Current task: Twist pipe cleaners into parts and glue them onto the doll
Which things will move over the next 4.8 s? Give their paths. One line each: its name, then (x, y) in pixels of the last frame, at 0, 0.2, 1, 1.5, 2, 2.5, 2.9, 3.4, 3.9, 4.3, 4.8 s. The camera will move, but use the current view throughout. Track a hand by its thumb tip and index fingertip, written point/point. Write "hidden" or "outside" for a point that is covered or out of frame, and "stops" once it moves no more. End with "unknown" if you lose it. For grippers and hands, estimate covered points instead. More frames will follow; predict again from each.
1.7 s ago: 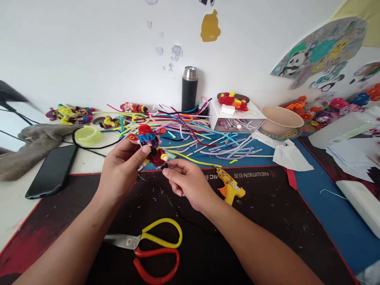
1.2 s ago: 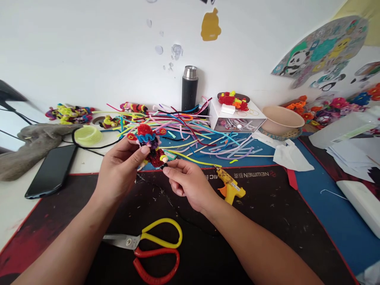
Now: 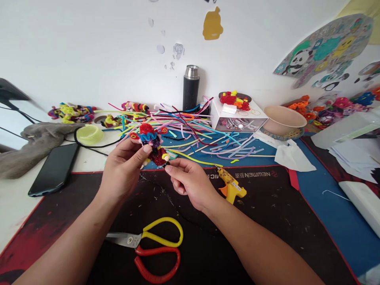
small black pipe cleaner piece: (166, 165) (166, 164) (166, 162) (168, 163) (166, 161) (167, 162) (166, 162) (167, 159) (172, 159) stops
right hand: (163, 166)/(167, 168) (162, 167)/(167, 168) (165, 164)/(168, 168) (165, 163)/(169, 168) (164, 163)/(169, 167) (167, 161)/(170, 166) (167, 163)/(169, 167) (169, 159)/(170, 160) (166, 162)/(169, 157) (169, 163)/(170, 159) (171, 162)/(170, 161)

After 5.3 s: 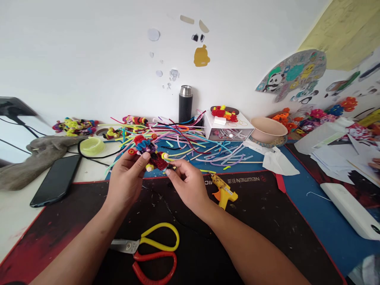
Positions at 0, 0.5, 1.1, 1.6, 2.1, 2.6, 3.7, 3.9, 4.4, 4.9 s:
multicolored pipe cleaner doll: (148, 152) (149, 152) (145, 152) (148, 153) (148, 153) (148, 152) (149, 153) (149, 153) (132, 146) (132, 147)
left hand: (150, 151)/(146, 152) (150, 151)/(145, 152) (148, 153)/(143, 149) (150, 156)/(145, 151) (151, 156)/(146, 151) (152, 155)/(147, 151) (153, 154)/(146, 152) (153, 155)/(147, 151) (137, 148)/(128, 146) (135, 146)/(128, 145)
right hand: (167, 169)/(166, 168) (168, 169)/(167, 168) (165, 168)/(166, 166) (166, 165)/(167, 166) (168, 165)/(168, 166) (168, 165)/(169, 166) (168, 164)/(168, 167) (168, 165)/(169, 167) (173, 159)/(170, 162) (173, 160)/(169, 164)

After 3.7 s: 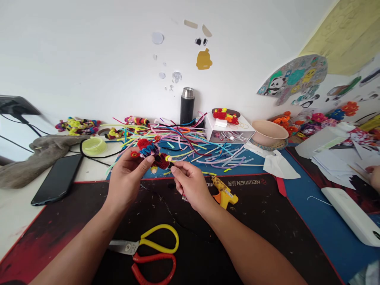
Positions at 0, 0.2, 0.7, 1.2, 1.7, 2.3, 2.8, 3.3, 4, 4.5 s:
multicolored pipe cleaner doll: (151, 154) (151, 153) (132, 147) (131, 148) (134, 158) (146, 167) (147, 170) stops
left hand: (155, 155)/(147, 153) (155, 156)/(149, 152) (139, 148)/(131, 146) (138, 147)/(130, 146) (143, 155)/(139, 155) (153, 163)/(148, 168) (150, 164)/(146, 158) (166, 177)/(170, 180) (172, 184)/(173, 189) (208, 204)/(210, 208)
right hand: (170, 166)/(169, 168) (169, 166)/(170, 168) (174, 160)/(171, 163) (174, 161)/(170, 165) (174, 162)/(170, 165) (174, 161)/(171, 167) (171, 163)/(169, 168) (176, 160)/(173, 166) (216, 201)/(217, 209) (229, 205)/(224, 210)

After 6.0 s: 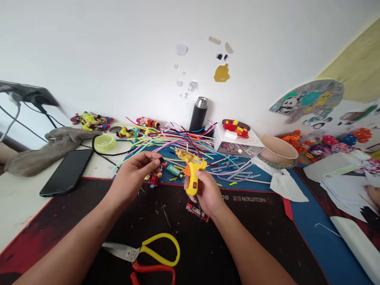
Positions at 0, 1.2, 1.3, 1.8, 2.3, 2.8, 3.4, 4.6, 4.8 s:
yellow hot glue gun: (193, 165) (193, 173) (193, 173) (199, 171) (195, 176) stops
small black pipe cleaner piece: (161, 160) (180, 180) (182, 183) (164, 164) (161, 162) (165, 166) stops
left hand: (163, 160)/(160, 158) (184, 180)/(177, 178) (186, 182)/(180, 180) (168, 166)/(160, 162) (164, 162)/(156, 160) (167, 165)/(159, 164) stops
right hand: (195, 168)/(188, 176) (187, 179)/(188, 188) (187, 180)/(187, 190) (196, 175)/(186, 177) (190, 179)/(179, 193) (190, 180)/(185, 198) (187, 181)/(189, 207) (186, 182)/(189, 207) (185, 183)/(188, 208)

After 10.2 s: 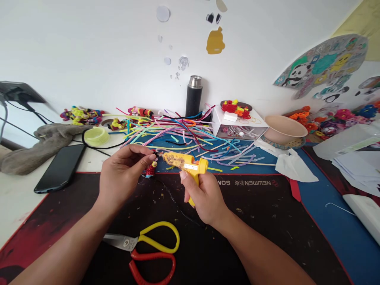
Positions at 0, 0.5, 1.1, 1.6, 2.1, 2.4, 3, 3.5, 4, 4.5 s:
yellow hot glue gun: (191, 165) (191, 164) (191, 164) (191, 164) (192, 164) (191, 163) (206, 158) (235, 186) (232, 191) (216, 177)
small black pipe cleaner piece: (157, 154) (157, 154) (157, 154) (157, 154) (157, 155) (157, 155) (128, 140) (143, 152) (152, 158) (155, 158)
left hand: (158, 155)/(151, 153) (158, 155)/(151, 153) (157, 155)/(151, 154) (158, 156)/(152, 154) (157, 155)/(151, 154) (157, 157)/(150, 154) (130, 138)/(126, 137) (143, 152)/(143, 145) (153, 158)/(152, 154) (156, 158)/(157, 151)
right hand: (179, 171)/(187, 197) (180, 169)/(187, 196) (180, 170)/(187, 196) (181, 170)/(188, 195) (181, 169)/(188, 195) (180, 169)/(185, 191) (200, 155)/(192, 167) (230, 181)/(219, 190) (225, 185)/(220, 206) (208, 185)/(207, 195)

